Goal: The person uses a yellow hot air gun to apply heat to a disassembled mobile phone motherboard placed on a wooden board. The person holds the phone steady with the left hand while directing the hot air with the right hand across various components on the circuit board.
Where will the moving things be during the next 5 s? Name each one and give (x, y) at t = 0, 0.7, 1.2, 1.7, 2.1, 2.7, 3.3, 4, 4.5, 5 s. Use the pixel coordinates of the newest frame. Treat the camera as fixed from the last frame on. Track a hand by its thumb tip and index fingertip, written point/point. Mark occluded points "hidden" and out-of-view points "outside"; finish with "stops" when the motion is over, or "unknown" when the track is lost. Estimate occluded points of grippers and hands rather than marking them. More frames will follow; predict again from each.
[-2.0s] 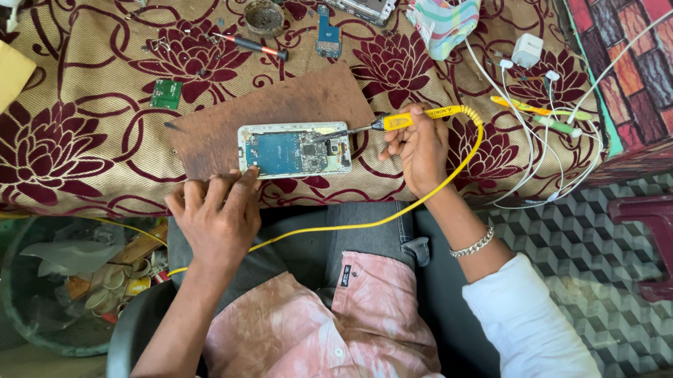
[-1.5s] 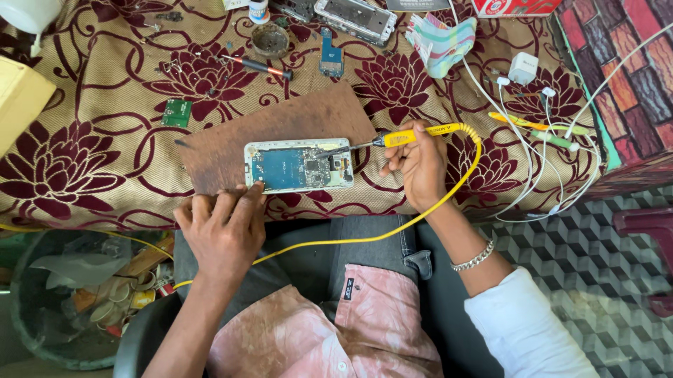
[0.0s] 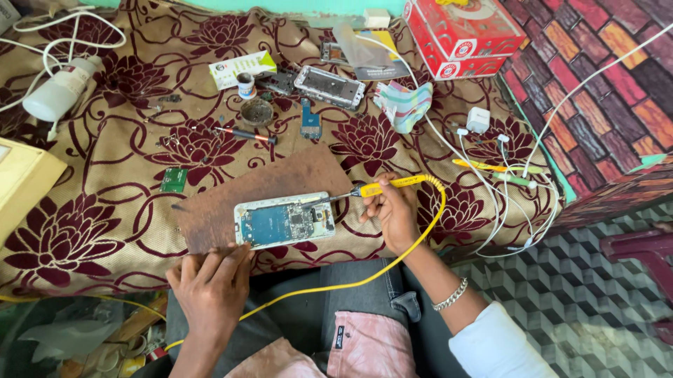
yellow soldering iron: (372, 189) (379, 187) (375, 189) (373, 191) (372, 191) (373, 190) (373, 191) (373, 194) (370, 209) (355, 240)
right hand: (385, 180)/(377, 185) (395, 178)/(383, 181) (391, 179)/(379, 183) (383, 181)/(377, 190) (381, 180)/(376, 189) (384, 178)/(377, 190) (383, 180)/(378, 187) (383, 186)/(380, 186) (366, 209)/(372, 199) (347, 239)/(352, 230)

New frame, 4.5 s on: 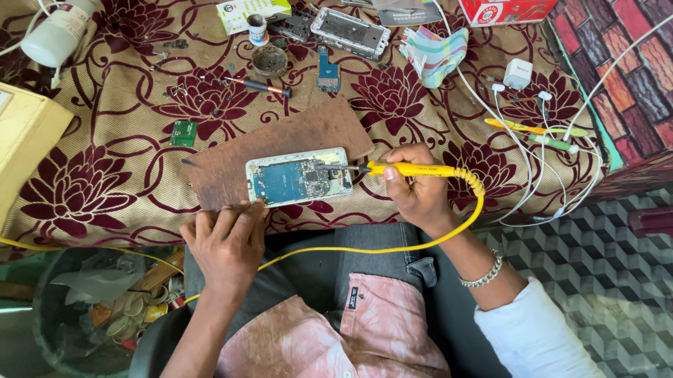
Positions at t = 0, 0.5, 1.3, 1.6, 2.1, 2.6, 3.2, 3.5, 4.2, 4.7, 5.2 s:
yellow soldering iron: (391, 169) (374, 202) (393, 152) (392, 152) (389, 152) (395, 150) (397, 150) (397, 151) (396, 150) (392, 150) (403, 149)
right hand: (387, 170)/(394, 159) (366, 201)/(371, 191) (407, 145)/(398, 144) (401, 144)/(393, 147) (406, 139)/(393, 146) (418, 134)/(395, 145) (429, 132)/(396, 144) (428, 132)/(395, 144) (415, 141)/(397, 143) (407, 142)/(393, 145) (437, 130)/(404, 141)

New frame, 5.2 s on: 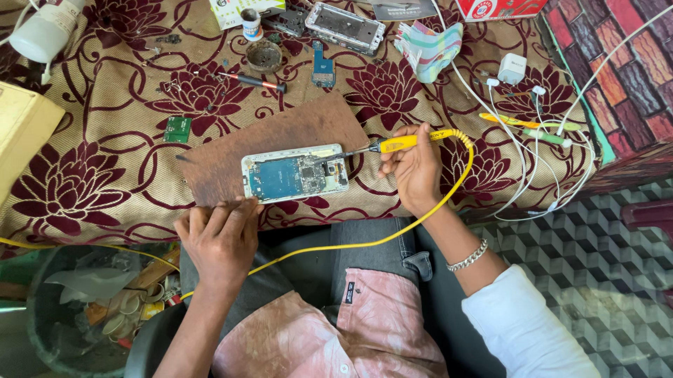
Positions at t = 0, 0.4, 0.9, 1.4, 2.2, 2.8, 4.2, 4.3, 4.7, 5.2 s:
right hand: (432, 125)/(399, 136) (428, 126)/(397, 136) (427, 127)/(395, 137) (422, 126)/(396, 137) (424, 126)/(397, 137) (428, 125)/(399, 135) (414, 129)/(390, 137) (411, 129)/(390, 137) stops

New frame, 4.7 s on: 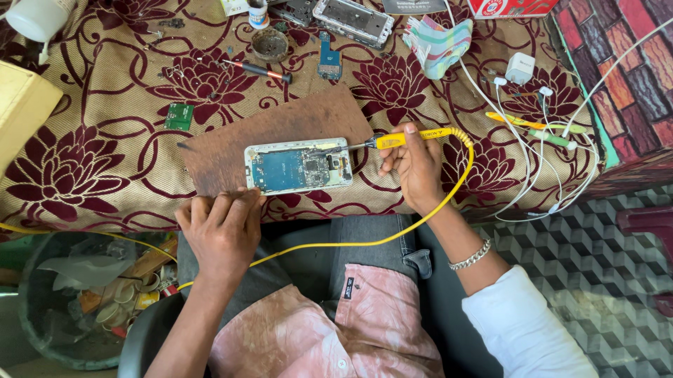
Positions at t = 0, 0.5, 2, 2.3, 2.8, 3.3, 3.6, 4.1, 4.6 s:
right hand: (413, 126)/(394, 134) (413, 126)/(393, 134) (398, 136)/(390, 136) (397, 139)/(387, 137) (406, 128)/(393, 131) (402, 131)/(385, 136) (406, 129)/(389, 134) (412, 129)/(401, 132) (403, 138)/(398, 136)

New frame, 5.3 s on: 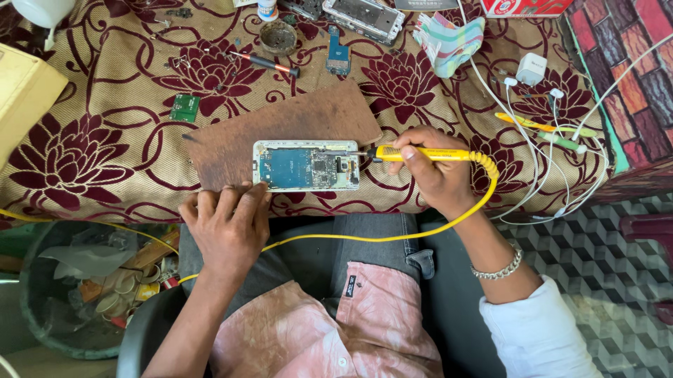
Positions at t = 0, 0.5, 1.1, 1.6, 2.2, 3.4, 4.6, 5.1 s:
yellow soldering iron: (399, 153) (411, 134) (412, 134) (410, 134) (413, 134) (400, 129) (405, 178) (406, 174)
white phone with exposed motherboard: (306, 166) (306, 164) (302, 161) (305, 161) (302, 164) (287, 147) (300, 163) (298, 161)
brown wooden board: (283, 135) (283, 135) (283, 135) (283, 135) (283, 135) (282, 141) (306, 159) (302, 152)
left hand: (265, 192)/(260, 183) (265, 191)/(258, 183) (270, 193)/(259, 189) (271, 193)/(259, 189) (273, 196)/(254, 198) (256, 196)/(183, 149) (259, 201)/(238, 179) (254, 199)/(238, 181)
right hand: (404, 146)/(397, 147) (428, 122)/(413, 124) (447, 116)/(413, 126) (446, 118)/(411, 127) (448, 118)/(412, 126) (432, 114)/(394, 139) (433, 171)/(402, 170) (435, 165)/(404, 167)

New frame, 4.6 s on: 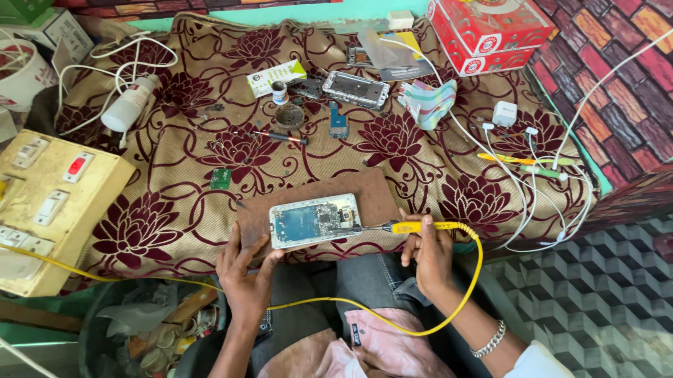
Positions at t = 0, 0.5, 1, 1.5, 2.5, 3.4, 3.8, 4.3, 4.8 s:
yellow soldering iron: (408, 227) (408, 223) (403, 228) (397, 232) (391, 243) (355, 275) stops
white phone with exposed motherboard: (314, 220) (313, 219) (313, 221) (304, 227) (307, 223) (302, 220) stops
left hand: (282, 255)/(264, 238) (278, 254)/(265, 240) (277, 255)/(265, 245) (267, 260)/(260, 261) (275, 262)/(287, 268) (276, 257)/(287, 271) (276, 260)/(286, 276) (275, 267)/(252, 261) (271, 263)/(269, 250)
right hand: (431, 219)/(406, 220) (432, 214)/(407, 217) (417, 229)/(406, 217) (409, 238)/(400, 221) (402, 248)/(396, 235) (351, 286)/(355, 265) (348, 286)/(352, 266) (347, 290)/(351, 268) (351, 291)/(352, 267)

